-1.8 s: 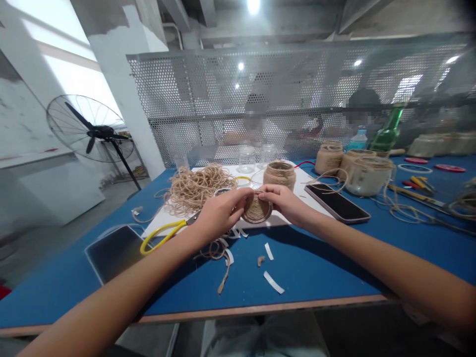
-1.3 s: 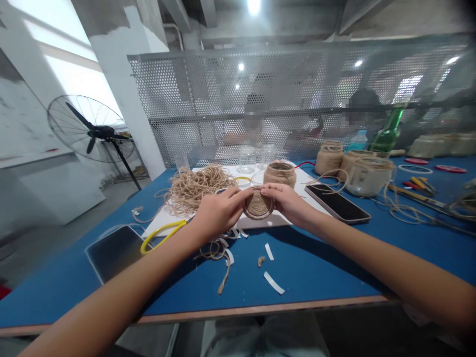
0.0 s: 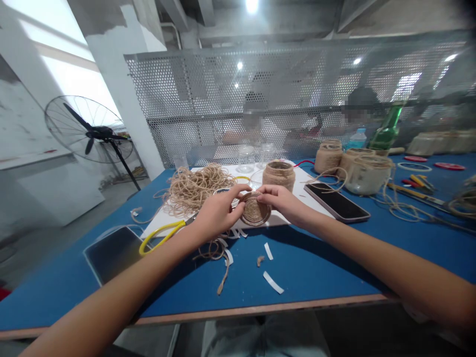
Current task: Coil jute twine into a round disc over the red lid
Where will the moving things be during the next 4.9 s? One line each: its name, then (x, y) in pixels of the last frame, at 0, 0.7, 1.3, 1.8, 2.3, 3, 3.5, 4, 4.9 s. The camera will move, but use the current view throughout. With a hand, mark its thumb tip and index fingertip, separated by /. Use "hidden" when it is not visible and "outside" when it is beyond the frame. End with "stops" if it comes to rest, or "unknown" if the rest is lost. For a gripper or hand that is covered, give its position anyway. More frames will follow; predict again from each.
round lid covered in coiled jute twine: (255, 208) (257, 202) (258, 209) (257, 207) (257, 204) (257, 208) (257, 202) (258, 199) (256, 211)
left hand: (243, 206)/(250, 192) (239, 204)/(252, 192) (243, 210)/(255, 197) (241, 206)/(249, 195) (236, 200)/(248, 190) (233, 203)/(253, 197) (240, 205)/(252, 192) stops
right hand: (256, 198)/(256, 198) (260, 193)/(261, 193) (257, 199)/(256, 200) (258, 197)/(261, 200) (260, 195)/(264, 198) (258, 198)/(263, 201) (260, 193)/(264, 196) (262, 189)/(264, 191) (257, 199)/(259, 203)

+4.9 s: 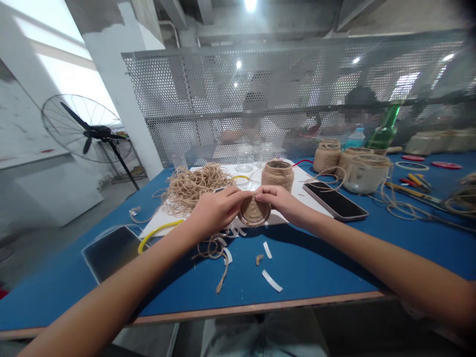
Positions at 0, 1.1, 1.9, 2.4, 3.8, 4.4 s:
round lid covered in coiled jute twine: (254, 209) (255, 195) (256, 205) (255, 206) (255, 198) (257, 202)
left hand: (241, 204)/(252, 195) (240, 200)/(251, 184) (240, 200)/(247, 193) (236, 201)/(251, 195) (244, 202)/(257, 183) (241, 203)/(250, 185)
right hand: (255, 198)/(257, 202) (261, 187)/(263, 189) (257, 194)/(260, 199) (257, 194)/(260, 199) (262, 189)/(263, 192) (259, 191)/(262, 195)

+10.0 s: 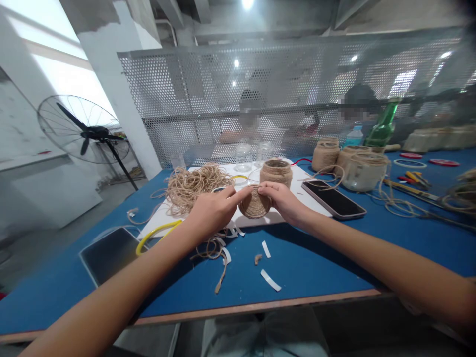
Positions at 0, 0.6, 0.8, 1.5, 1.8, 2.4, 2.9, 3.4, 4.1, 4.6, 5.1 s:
round lid covered in coiled jute twine: (254, 201) (253, 202) (253, 211) (252, 209) (252, 206) (250, 214) (251, 207) (250, 203) stops
left hand: (233, 201)/(249, 191) (241, 204)/(252, 191) (242, 208)/(257, 196) (237, 203)/(248, 196) (238, 203)/(251, 193) (242, 205)/(248, 201) (236, 201)/(246, 193) (240, 203)/(248, 190) (238, 203)/(249, 189) (238, 202)/(248, 193) (229, 204)/(249, 191)
right hand: (258, 190)/(261, 196) (258, 190)/(259, 194) (254, 195)/(251, 198) (254, 195)/(255, 201) (255, 193)/(255, 198) (252, 203)/(249, 204) (256, 196)/(256, 199) (256, 195)/(258, 197) (254, 194)/(254, 199) stops

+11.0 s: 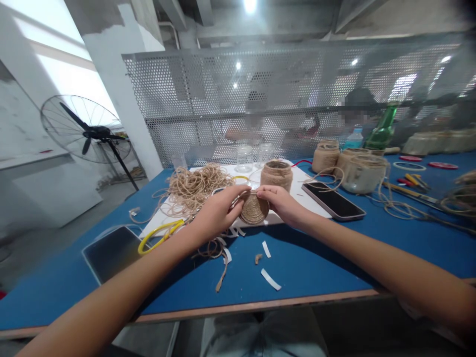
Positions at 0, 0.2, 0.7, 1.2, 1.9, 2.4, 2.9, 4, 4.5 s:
left hand: (242, 204)/(251, 190) (241, 204)/(252, 194) (243, 203)/(246, 195) (246, 202)/(249, 202) (244, 197)/(247, 197) (244, 193)/(246, 200) (244, 197)/(246, 201) (244, 202)/(245, 211) (241, 195)/(245, 198)
right hand: (256, 194)/(255, 199) (257, 193)/(257, 199) (255, 197)/(255, 201) (252, 202)/(252, 205) (255, 195)/(256, 199) (258, 191)/(259, 195) (259, 192)/(260, 195) (253, 202)/(258, 211) (253, 200)/(256, 208)

